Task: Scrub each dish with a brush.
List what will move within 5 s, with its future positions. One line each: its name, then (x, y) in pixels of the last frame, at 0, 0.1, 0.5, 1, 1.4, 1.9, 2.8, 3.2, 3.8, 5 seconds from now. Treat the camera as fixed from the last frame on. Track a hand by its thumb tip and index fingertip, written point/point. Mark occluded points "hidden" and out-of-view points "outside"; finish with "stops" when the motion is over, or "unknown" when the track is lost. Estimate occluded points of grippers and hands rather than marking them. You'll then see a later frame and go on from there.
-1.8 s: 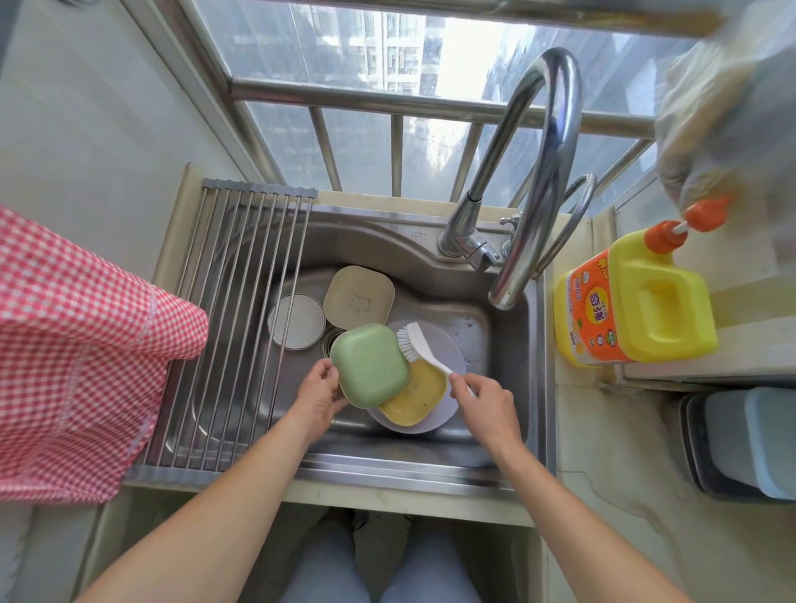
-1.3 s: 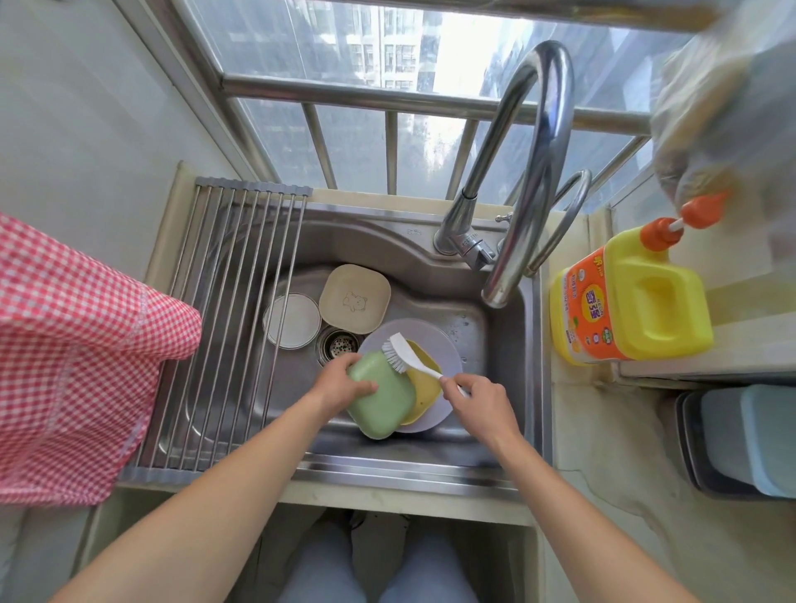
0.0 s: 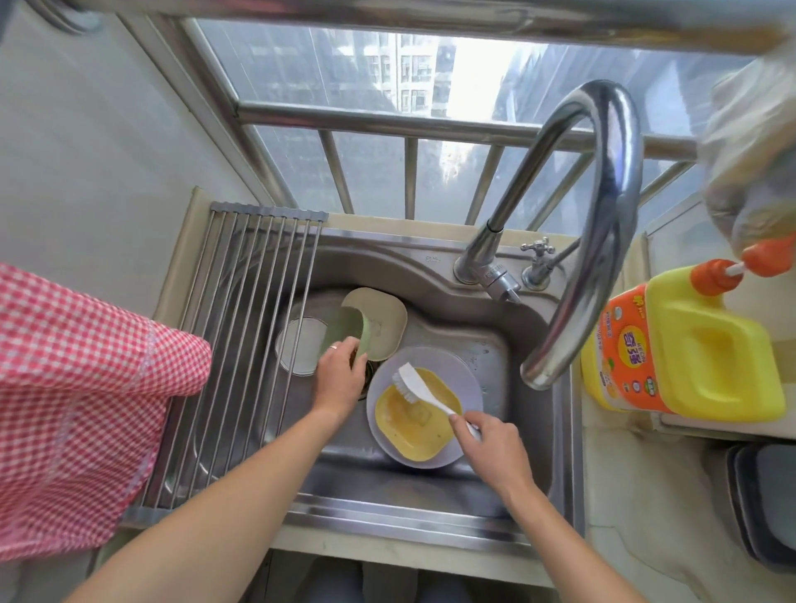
white dish brush: (433, 399) (433, 403) (445, 405) (450, 402) (435, 417) (440, 429) (445, 448) (447, 431) (443, 455) (447, 425)
green square dish: (345, 333) (345, 333) (370, 319) stops
left hand: (366, 355)/(363, 355) (369, 357)/(368, 356) (396, 345)/(396, 347) (389, 427)/(375, 426) (377, 426)/(380, 434) (373, 432)/(377, 431) (369, 428)/(380, 416) (366, 427)/(377, 414) (366, 431)/(379, 421) (371, 420)/(381, 412)
right hand: (455, 415)/(467, 443) (454, 423)/(472, 448) (463, 427)/(484, 448) (469, 424)/(473, 422) (453, 432)/(459, 430) (459, 440)/(462, 444) (472, 445)/(474, 451) (475, 437)/(466, 439) (471, 454)/(468, 457) (479, 448)/(461, 429)

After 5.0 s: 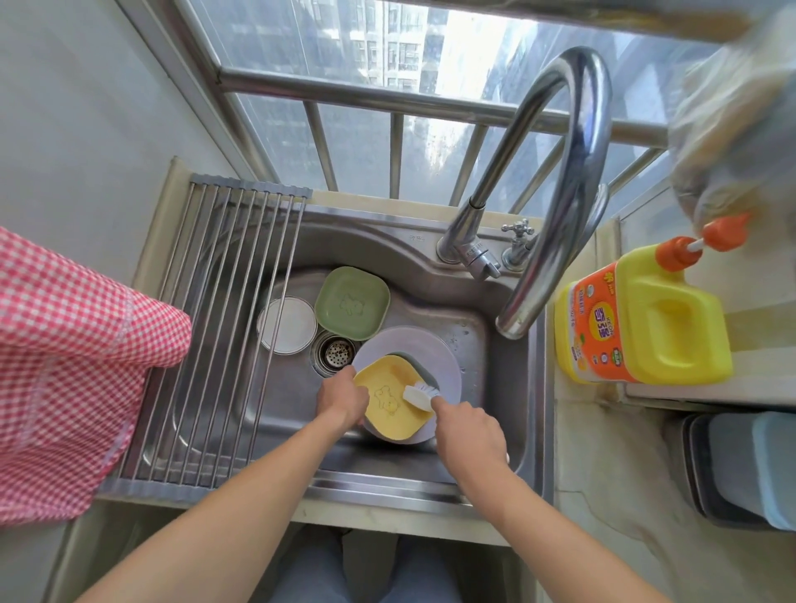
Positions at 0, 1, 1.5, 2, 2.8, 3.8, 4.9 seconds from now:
white dish brush: (427, 399) (411, 411) (412, 405) (427, 406) (417, 400) stops
left hand: (352, 395)/(363, 388) (343, 405)/(359, 399) (344, 406)/(360, 398) (346, 408)/(357, 402) (345, 409)/(355, 404) (348, 412)/(354, 406) (362, 422)/(375, 427)
right hand: (457, 420)/(440, 403) (438, 416)/(443, 420) (432, 418)/(439, 419) (449, 416)/(456, 417) (439, 415)/(446, 416) (432, 414)/(439, 415) (439, 408)/(446, 414)

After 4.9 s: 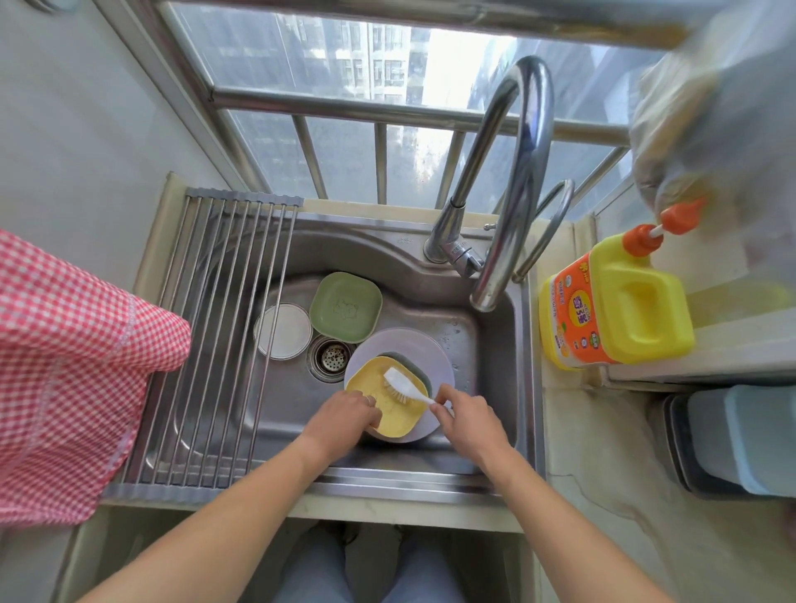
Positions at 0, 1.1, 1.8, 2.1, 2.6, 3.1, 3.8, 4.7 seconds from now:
white dish brush: (414, 393) (397, 387) (390, 388) (401, 371) (423, 365) (389, 374) (411, 372) (421, 383)
yellow square dish: (387, 398) (374, 416) (343, 367) (357, 367) (373, 384) (368, 412) (354, 381) (360, 384)
left hand: (359, 420)/(372, 425) (350, 404)/(359, 398) (336, 376)/(343, 364) (350, 369)/(353, 363) (343, 395)/(352, 384) (334, 409)/(349, 404) (324, 396)/(333, 383) (333, 403)/(339, 385)
right hand: (433, 402)/(440, 408) (433, 398)/(438, 411) (416, 395)/(423, 406) (427, 388)/(435, 401) (447, 378)/(450, 394) (422, 379)/(427, 394) (434, 378)/(438, 393) (440, 391)/(445, 406)

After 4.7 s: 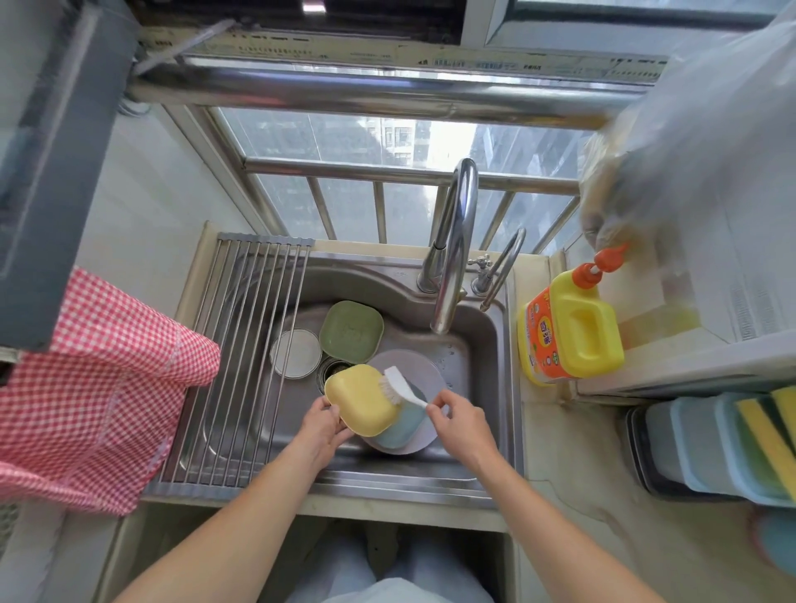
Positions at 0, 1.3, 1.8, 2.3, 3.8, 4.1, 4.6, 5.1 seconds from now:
white dish brush: (412, 397) (391, 411) (411, 404) (410, 396) (417, 386) (414, 400) (402, 403) (416, 398)
yellow square dish: (362, 399) (364, 401) (363, 396) (363, 408) (361, 388) (348, 345) (350, 328) (351, 330)
light blue square dish: (402, 419) (402, 419) (402, 419) (402, 419) (402, 419) (402, 419) (402, 419) (393, 404)
left hand: (338, 415)/(343, 400) (335, 414)/(345, 405) (349, 415)/(352, 407) (359, 410)/(338, 381) (358, 399)/(347, 388) (347, 358)/(344, 356) (363, 350)/(367, 342) (364, 418)/(356, 413)
right hand: (428, 403)/(432, 416) (423, 421)/(425, 431) (430, 413)/(432, 424) (427, 403)/(430, 412) (435, 395)/(438, 405) (431, 406)/(435, 413) (418, 414)/(422, 417) (432, 411)/(436, 415)

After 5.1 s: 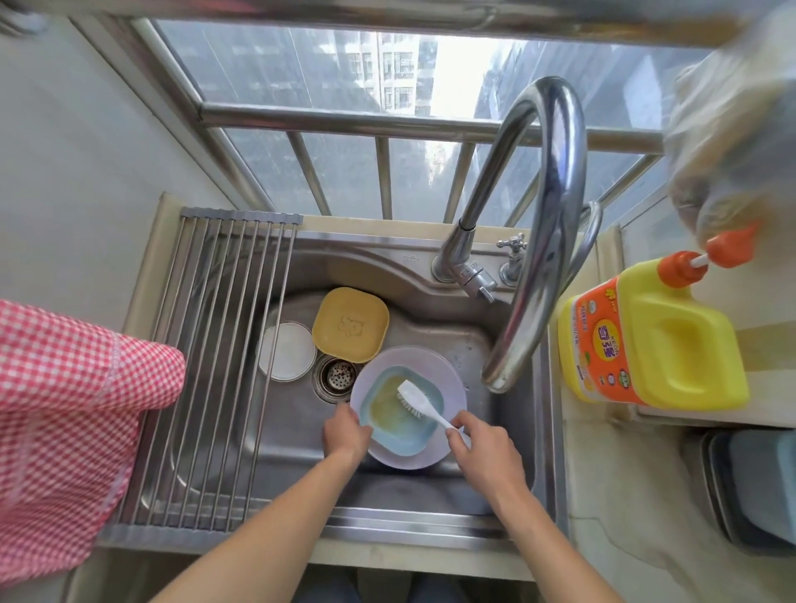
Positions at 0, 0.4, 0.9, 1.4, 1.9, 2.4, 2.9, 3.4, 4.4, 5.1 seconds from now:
white dish brush: (430, 412) (432, 423) (412, 420) (423, 417) (404, 447) (419, 422) (418, 418) (394, 442) (414, 421) (397, 439)
light blue square dish: (402, 412) (397, 418) (398, 422) (401, 424) (398, 420) (396, 423) (395, 423) (395, 423) (396, 423) (391, 427)
left hand: (368, 430)/(358, 424) (366, 426)/(356, 432) (373, 420)/(373, 406) (362, 430)/(364, 407) (360, 441)/(359, 419) (361, 443)/(360, 420) (360, 442)/(359, 419) (367, 440)/(362, 419) (359, 441)/(361, 417) (354, 446)/(359, 421)
right hand: (451, 428)/(455, 432) (454, 439)/(457, 442) (436, 434)/(439, 439) (446, 432)/(443, 436) (434, 452)/(442, 460) (440, 434)/(445, 441) (438, 437)/(443, 442) (419, 451)/(427, 457) (434, 435)/(440, 443) (418, 449)/(425, 456)

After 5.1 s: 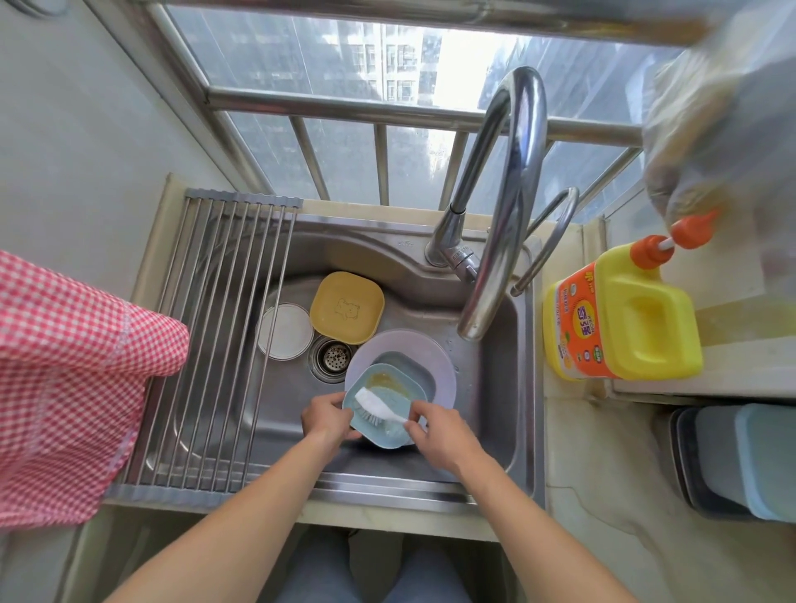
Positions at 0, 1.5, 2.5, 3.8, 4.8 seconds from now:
white dish brush: (388, 413) (426, 384) (393, 388) (427, 400) (409, 365)
left hand: (347, 421)/(353, 398) (363, 422)/(362, 426) (356, 399)/(360, 394) (358, 448)/(342, 390) (372, 411)/(367, 374)
right hand: (408, 423)/(414, 429) (450, 399)/(453, 415) (419, 397)/(429, 407) (448, 409)/(455, 423) (430, 378)/(437, 391)

